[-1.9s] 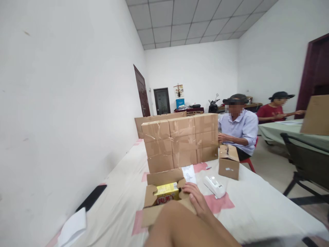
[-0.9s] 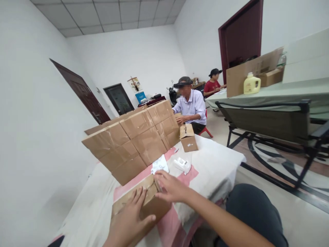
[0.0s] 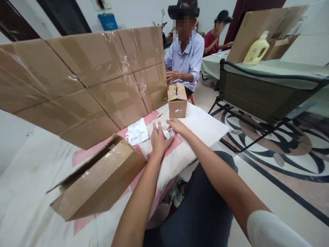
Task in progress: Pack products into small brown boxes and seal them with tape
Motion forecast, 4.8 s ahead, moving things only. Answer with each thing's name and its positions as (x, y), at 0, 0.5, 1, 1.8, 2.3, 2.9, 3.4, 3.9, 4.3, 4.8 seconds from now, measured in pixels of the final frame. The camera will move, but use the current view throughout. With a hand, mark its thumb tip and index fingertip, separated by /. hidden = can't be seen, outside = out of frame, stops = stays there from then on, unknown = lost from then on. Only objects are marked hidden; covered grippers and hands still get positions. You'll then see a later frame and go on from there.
small brown cardboard box with yellow product: (98, 180) (98, 180) (98, 180) (98, 180) (98, 180) (101, 177) (105, 173) (107, 170) stops
white tape dispenser: (167, 131) (166, 132) (164, 131) hidden hidden (159, 134) stops
left hand: (173, 136)/(160, 122) (173, 137)/(158, 123) (173, 137)/(158, 122) (165, 124)/(166, 125) (150, 127)/(155, 124) (98, 149)/(107, 139) (116, 150)/(116, 138) (119, 148)/(120, 135) (112, 143)/(117, 140) (107, 142)/(116, 140)
right hand: (166, 121)/(167, 125) (174, 136)/(174, 134) (174, 139)/(178, 142) (162, 128)/(167, 130) (154, 129)/(159, 127) (117, 151)/(111, 147) (119, 151)/(114, 145) (120, 154)/(116, 144) (124, 153)/(118, 143) (142, 137)/(142, 135)

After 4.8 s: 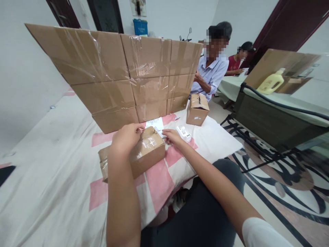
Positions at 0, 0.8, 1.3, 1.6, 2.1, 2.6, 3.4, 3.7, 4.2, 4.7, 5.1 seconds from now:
white printed sticker sheet: (156, 126) (184, 124) (190, 127) (191, 133) (193, 130) (198, 127) (198, 129) (194, 131) (174, 122) (166, 134) (161, 125)
small white sticker: hidden hidden hidden hidden hidden hidden hidden hidden hidden (157, 124) (144, 119)
left hand: (141, 130)/(145, 130) (169, 122)/(168, 114) (183, 128)/(182, 130) (188, 128)/(186, 129) (191, 142)/(193, 135) (192, 142)/(194, 139) (190, 140)/(195, 137) (189, 138)/(194, 135) (179, 129)/(180, 120) (159, 119)/(162, 113) (145, 116)/(146, 109)
right hand: (162, 134)/(161, 133) (189, 133)/(190, 125) (189, 138)/(186, 130) (192, 134)/(188, 131) (197, 131)/(194, 127) (196, 132)/(195, 127) (194, 133)/(193, 126) (192, 130)/(191, 125) (177, 132)/(177, 125) (169, 137)/(168, 131) (153, 131)/(157, 125)

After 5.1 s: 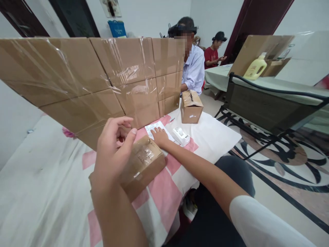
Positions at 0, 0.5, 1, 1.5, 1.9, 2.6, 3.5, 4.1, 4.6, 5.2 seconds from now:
small brown cardboard box with yellow product: (135, 167) (135, 167) (135, 167) (135, 167) (143, 167) (141, 166) (138, 171) (140, 172) (206, 109) (195, 102)
small white sticker: (134, 134) (119, 135) (142, 142) (173, 141) (162, 156) (163, 161) (162, 163) hidden hidden hidden
left hand: (134, 131)/(134, 122) (120, 132)/(121, 123) (140, 138)/(142, 128) (157, 134)/(155, 129) (151, 153)/(153, 146) (152, 155)/(154, 150) (157, 154)/(152, 149) (153, 151)/(148, 142) (166, 165)/(168, 164) (140, 159)/(144, 161)
right hand: (148, 138)/(151, 131) (142, 133)/(148, 127) (150, 136)/(147, 134) (171, 142)/(173, 143) (157, 158)/(160, 157) (160, 160)/(163, 162) (161, 177)/(165, 170) (162, 195)/(160, 142) (213, 122)/(240, 110) (198, 122)/(199, 121)

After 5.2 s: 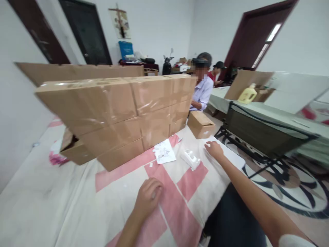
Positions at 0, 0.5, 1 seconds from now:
left hand: (159, 187)/(162, 189) (90, 178)/(94, 176) (86, 181)/(90, 178)
right hand: (206, 145)/(206, 144) (157, 147)/(156, 144) (156, 147)/(155, 145)

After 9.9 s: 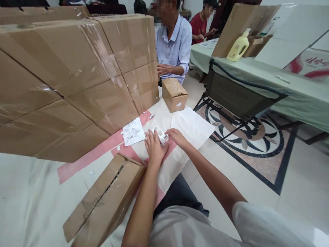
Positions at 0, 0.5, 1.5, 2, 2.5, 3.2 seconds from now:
white tape dispenser: (161, 136) (160, 135) (161, 135) (161, 135) (162, 134) (137, 162)
left hand: (168, 144)/(156, 131) (166, 141)/(154, 129) (163, 140)/(156, 130) (164, 140)/(156, 130) (166, 142)/(158, 130) (142, 213)/(147, 215)
right hand: (168, 132)/(165, 135) (161, 132)/(161, 137) (166, 140)/(165, 143) (168, 141)/(166, 145) (171, 144)/(170, 149) (152, 212)/(157, 225)

